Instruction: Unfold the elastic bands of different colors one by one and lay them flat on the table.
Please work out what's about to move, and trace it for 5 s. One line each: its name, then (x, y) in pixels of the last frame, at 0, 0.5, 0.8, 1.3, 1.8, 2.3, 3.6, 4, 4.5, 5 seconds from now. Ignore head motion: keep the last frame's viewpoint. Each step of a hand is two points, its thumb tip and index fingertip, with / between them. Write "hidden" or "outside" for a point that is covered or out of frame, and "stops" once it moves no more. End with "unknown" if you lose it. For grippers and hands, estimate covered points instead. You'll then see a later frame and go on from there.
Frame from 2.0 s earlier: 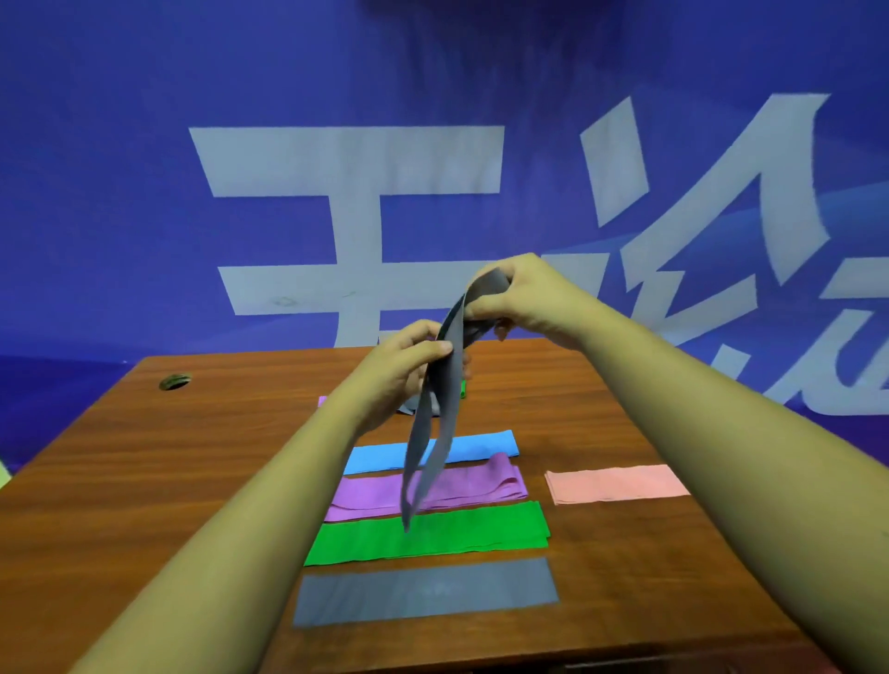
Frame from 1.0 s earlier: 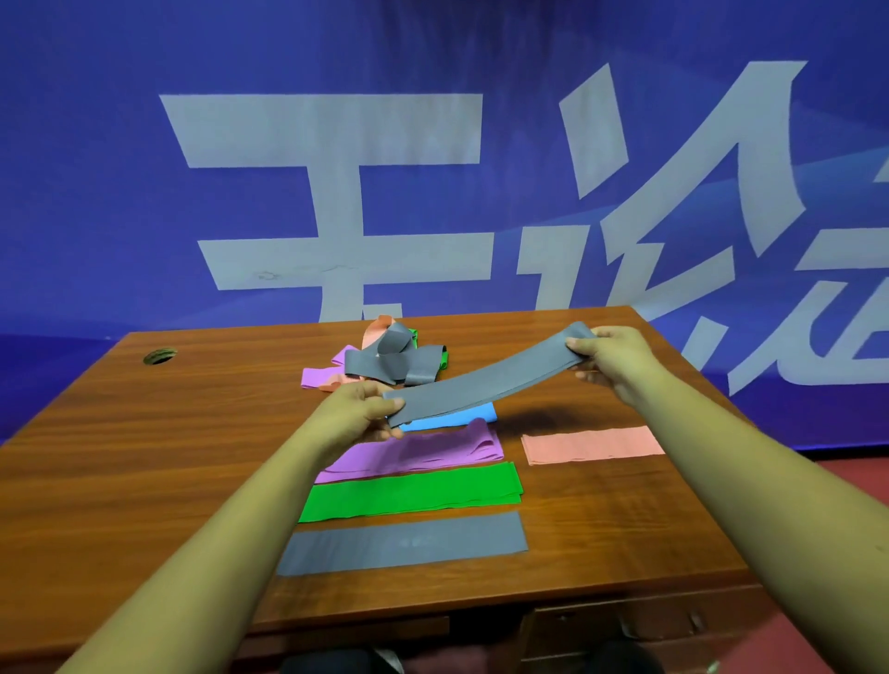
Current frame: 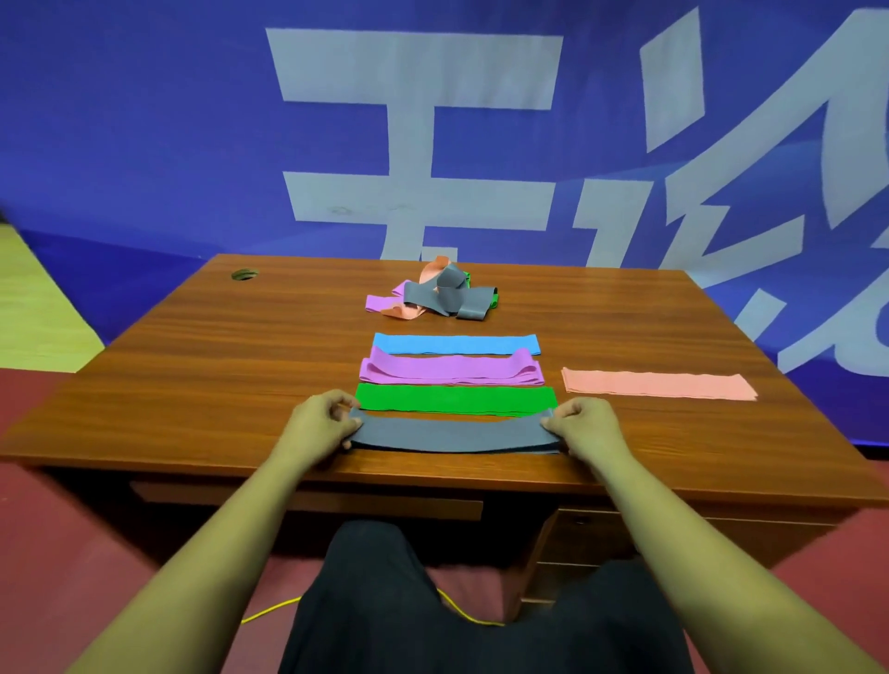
gray elastic band: (467, 297) (467, 297) (467, 297) (467, 297) (471, 279) (476, 230) (482, 271) (476, 300) (491, 294) (475, 304)
gray elastic band: (425, 296) (425, 296) (425, 296) (425, 296) (443, 286) (437, 248) (440, 300) stops
left hand: (357, 420)/(359, 410) (360, 424)/(356, 408) (363, 382)/(365, 379) (433, 313)/(436, 309) (425, 279)/(433, 277) (419, 254)/(423, 253) (476, 243)/(485, 225) (499, 193)/(499, 208) (494, 253)/(495, 245) (484, 335)/(480, 335)
right hand: (541, 422)/(551, 427) (540, 428)/(547, 423) (535, 386)/(539, 376) (478, 313)/(486, 315) (480, 267)/(487, 277) (487, 153)/(491, 172) (504, 222)/(507, 236) (497, 238)/(494, 215) (497, 192)/(496, 198) (502, 239)/(503, 232)

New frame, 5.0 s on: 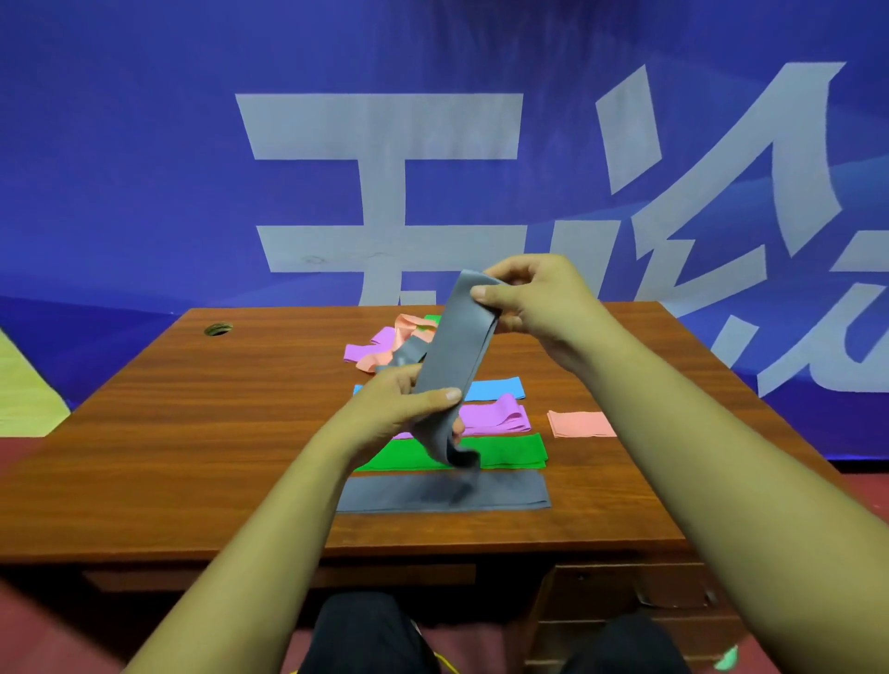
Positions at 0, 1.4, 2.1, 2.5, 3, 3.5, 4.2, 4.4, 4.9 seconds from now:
gray elastic band: (451, 364) (434, 489) stops
gray elastic band: (407, 354) (407, 354) (407, 354) (409, 350) (408, 307) (422, 295) (417, 334) (416, 349) (432, 366)
left hand: (463, 396)/(460, 392) (338, 486)/(337, 470) (370, 416)/(369, 411) (387, 369)/(386, 360) (387, 330)/(384, 329) (395, 228)/(406, 249) (442, 293)/(444, 284) (446, 311)/(447, 300) (449, 395)/(467, 381)
right hand: (475, 296)/(476, 290) (530, 479)/(532, 468) (488, 416)/(493, 402) (447, 382)/(447, 363) (454, 313)/(446, 311) (440, 219)/(438, 213) (421, 233)/(408, 226) (427, 237)/(417, 228) (466, 280)/(467, 278)

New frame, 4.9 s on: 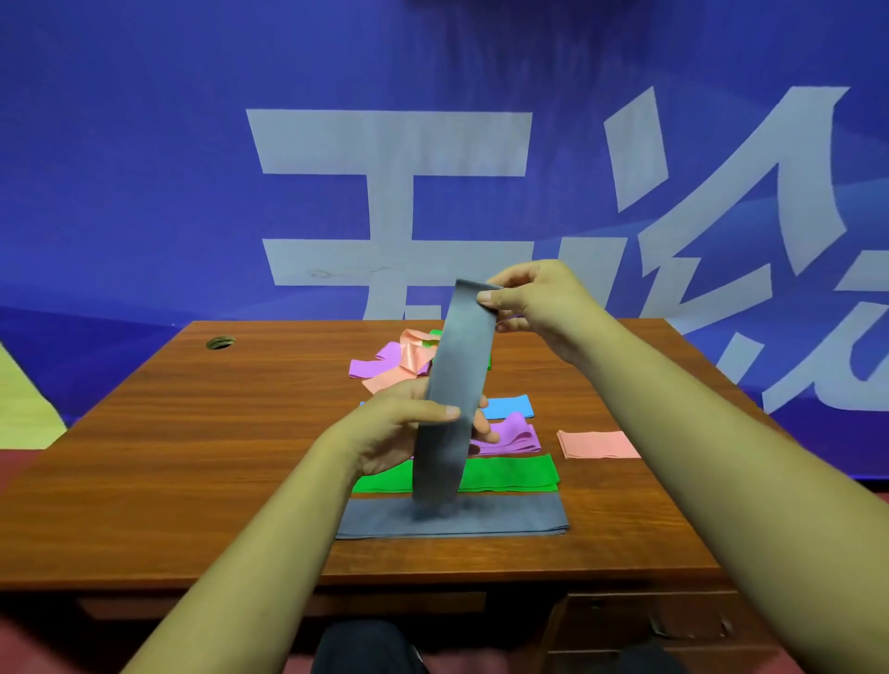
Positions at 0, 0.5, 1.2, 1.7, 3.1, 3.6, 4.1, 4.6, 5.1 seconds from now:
gray elastic band: (454, 392) (464, 411) (448, 489) (450, 512) stops
pink elastic band: (410, 356) (410, 356) (410, 356) (410, 356) (407, 350) (403, 324) (414, 293) (406, 307) (489, 278)
left hand: (466, 420)/(483, 404) (435, 470)/(448, 450) (337, 491)/(352, 470) (343, 510)/(342, 491) (366, 387)/(351, 391) (392, 336)/(393, 343) (404, 286)/(411, 282) (430, 240)/(427, 250) (442, 210)/(452, 210)
right hand: (482, 300)/(483, 298) (540, 326)/(537, 326) (557, 481)/(558, 488) (552, 493)/(560, 499) (412, 381)/(411, 375) (394, 348)/(395, 350) (433, 282)/(418, 276) (448, 229)/(447, 232) (477, 200)/(470, 202)

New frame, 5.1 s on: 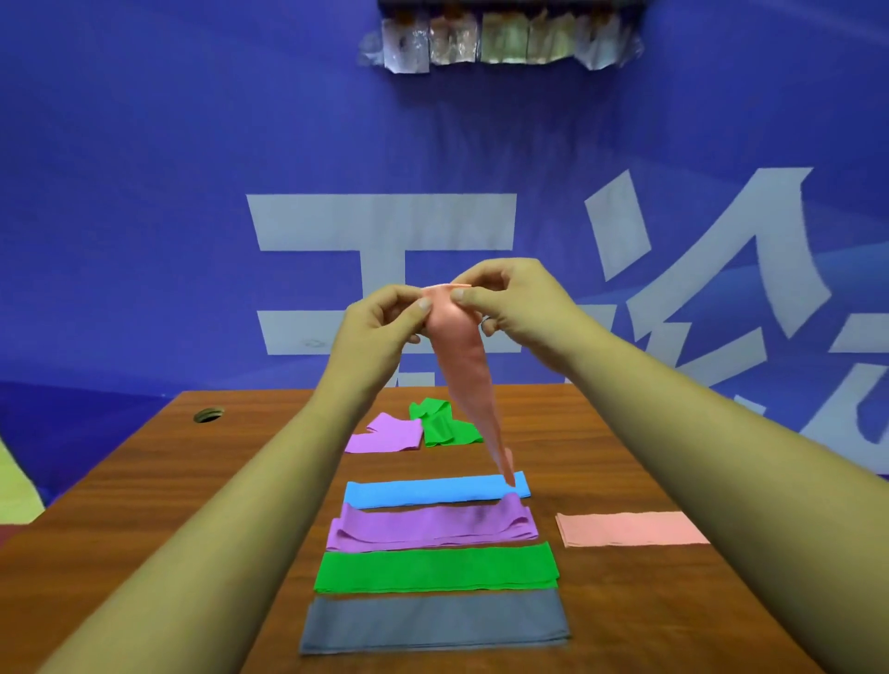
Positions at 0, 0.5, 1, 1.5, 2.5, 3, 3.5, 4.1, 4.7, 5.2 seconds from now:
pink elastic band: (468, 375) (464, 418) (555, 473) (658, 514) (714, 516) (666, 550) stops
green elastic band: (443, 424) (443, 424) (443, 424) (443, 424) (443, 424) (443, 424) (443, 424) (449, 396) (475, 376) (504, 430)
left hand: (423, 302)/(433, 301) (482, 411)/(480, 408) (476, 509)/(479, 510) (514, 508)/(519, 504) (570, 514)/(569, 505) (511, 468)/(510, 463) (401, 446)/(402, 435) (398, 439)/(398, 426) (475, 352)/(472, 349) (512, 430)/(517, 409)
right hand: (457, 293)/(451, 294) (496, 292)/(489, 302) (624, 370)/(618, 374) (717, 473)/(716, 471) (757, 517)/(759, 517) (642, 484)/(644, 474) (474, 436)/(476, 423) (472, 370)/(465, 366) (489, 306)/(485, 289) (501, 308)/(498, 307)

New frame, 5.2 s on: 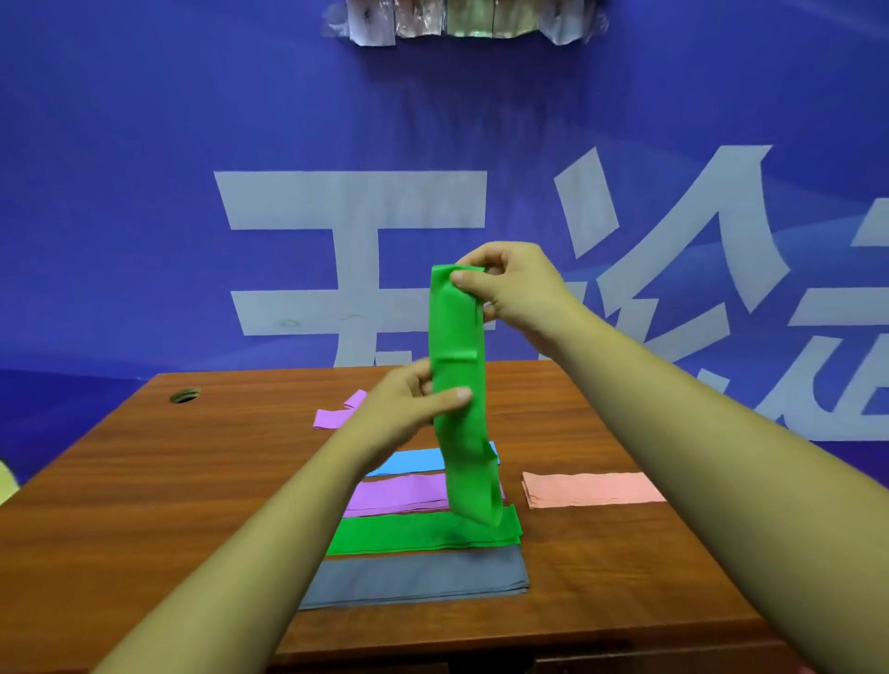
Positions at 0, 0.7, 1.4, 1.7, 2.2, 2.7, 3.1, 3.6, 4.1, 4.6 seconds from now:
green elastic band: (461, 393) (456, 392) (423, 408) (442, 394) (472, 333) (455, 361) (429, 432) (409, 527) stops
left hand: (469, 394)/(475, 374) (447, 361)/(449, 358) (425, 336)/(429, 341) (426, 363)/(413, 360) (462, 381)/(459, 373) (409, 437)/(412, 438) (330, 447)/(335, 449) (302, 529)/(296, 539) (303, 534)/(297, 538) (322, 452)/(323, 446)
right hand: (457, 277)/(455, 276) (476, 283)/(471, 285) (447, 334)/(442, 337) (473, 303)/(465, 306) (467, 235)/(452, 235) (543, 276)/(528, 276) (535, 401)/(534, 396) (519, 514)/(524, 520) (525, 517)/(521, 526) (445, 445)/(452, 432)

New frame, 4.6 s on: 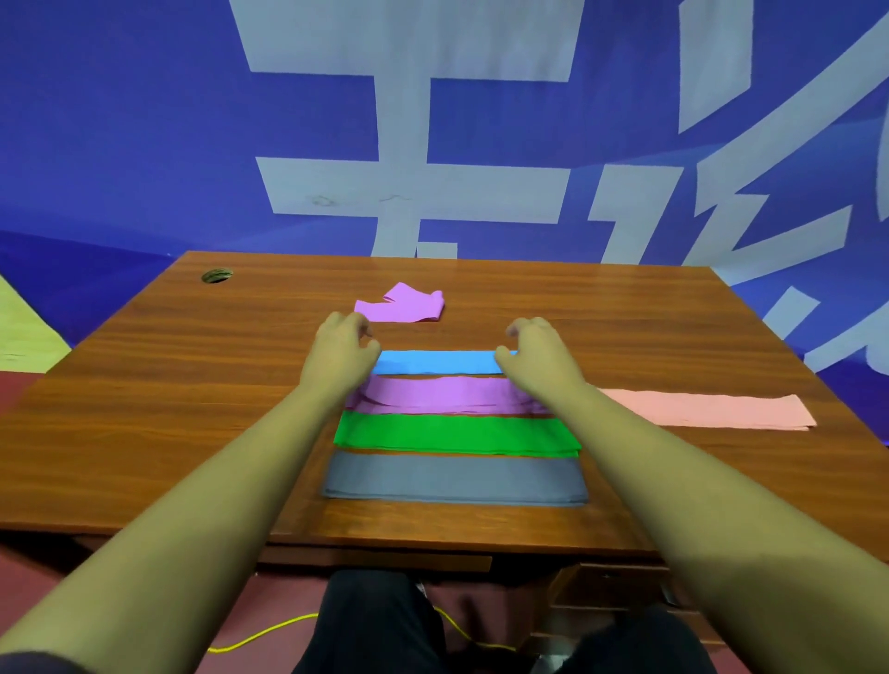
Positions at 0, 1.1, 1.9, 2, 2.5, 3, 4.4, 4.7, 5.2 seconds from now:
purple elastic band: (401, 304) (408, 201) hidden hidden hidden (541, 361) (447, 387) stops
left hand: (366, 345)/(367, 340) (382, 205)/(381, 201) (463, 107)/(454, 109) (467, 128)/(463, 132) (484, 260)/(486, 252) (412, 380)/(407, 381) (354, 382)/(354, 379) (356, 387)/(355, 380) (355, 391)/(354, 379)
right hand: (503, 349)/(509, 336) (453, 256)/(463, 269) (483, 79)/(484, 91) (486, 81)/(484, 94) (496, 128)/(496, 146) (604, 222)/(601, 242) (543, 369)/(547, 392) (545, 380)/(554, 399) (555, 395)/(550, 381)

